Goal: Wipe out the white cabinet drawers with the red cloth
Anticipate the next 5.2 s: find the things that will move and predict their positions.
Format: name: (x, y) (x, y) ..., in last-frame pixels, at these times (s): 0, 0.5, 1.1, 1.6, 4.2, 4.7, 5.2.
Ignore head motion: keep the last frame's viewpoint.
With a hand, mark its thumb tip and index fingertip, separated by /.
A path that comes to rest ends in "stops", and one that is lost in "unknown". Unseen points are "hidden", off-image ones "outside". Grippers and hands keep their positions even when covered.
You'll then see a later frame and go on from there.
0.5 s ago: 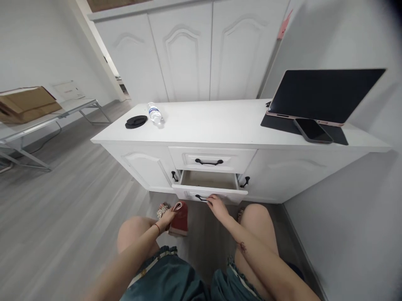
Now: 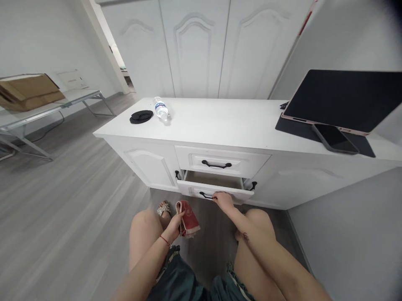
red cloth: (188, 218) (189, 216) (190, 215) (191, 214) (173, 227) (169, 222) (157, 223)
white drawer with black handle: (212, 191) (211, 184) (211, 182) (211, 181) (206, 190) hidden hidden
white drawer with black handle: (217, 162) (217, 162) (217, 162) (217, 162) (215, 174) (215, 184) (215, 197)
left hand: (187, 212)/(189, 211) (189, 211)/(191, 209) (190, 209)/(191, 207) (190, 208)/(191, 207) (159, 224)/(170, 216) (156, 216)/(168, 205) (148, 213)/(160, 204)
right hand: (213, 199)/(212, 199) (214, 190)/(213, 190) (214, 186)/(214, 185) (217, 186)/(214, 184) (213, 183)/(213, 183) (214, 194)/(212, 193) (213, 208)/(212, 208)

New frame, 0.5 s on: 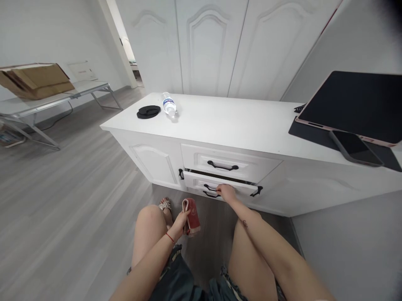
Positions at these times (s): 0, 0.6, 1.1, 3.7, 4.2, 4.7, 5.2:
red cloth: (191, 216) (192, 214) (192, 214) (175, 227) (172, 222) (160, 223) (180, 191)
white drawer with black handle: (215, 185) (215, 183) (215, 182) (210, 191) hidden hidden hidden
white drawer with black handle: (223, 164) (223, 164) (223, 164) (221, 176) (221, 186) (220, 199) (221, 212)
left hand: (191, 211)/(193, 209) (192, 209)/(193, 207) (192, 208)/(193, 207) (161, 223)/(172, 215) (160, 215)/(172, 205) (151, 211)/(164, 203) (171, 191)/(174, 175)
right hand: (217, 192)/(216, 192) (218, 187)/(217, 186) (221, 187)/(218, 185) (219, 185)/(218, 184) (219, 196)/(217, 195) (218, 211)/(216, 211) (216, 226)/(215, 227)

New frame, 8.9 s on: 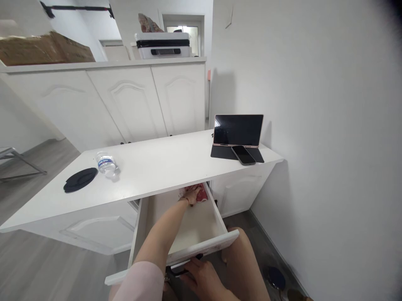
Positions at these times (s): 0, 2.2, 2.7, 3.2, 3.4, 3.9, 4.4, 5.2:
red cloth: (196, 193) (158, 219) (159, 233) (176, 231) (183, 230) (202, 221) (191, 207) (180, 200)
left hand: (194, 204)/(203, 190) (165, 237)/(168, 227) (156, 250)/(164, 238) unknown

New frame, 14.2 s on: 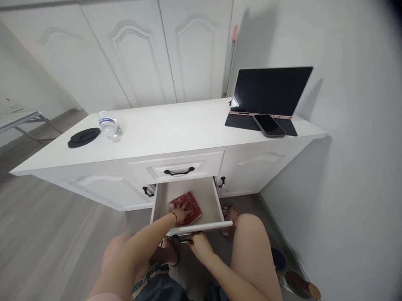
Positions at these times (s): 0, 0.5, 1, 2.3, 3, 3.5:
red cloth: (187, 208) (201, 208) (203, 202) (199, 185) (185, 186) (175, 189)
left hand: (184, 225)/(193, 210) (193, 222)/(207, 214) (199, 219)/(208, 207) (201, 186)/(206, 180) (187, 187)/(191, 181) (177, 195)/(182, 186)

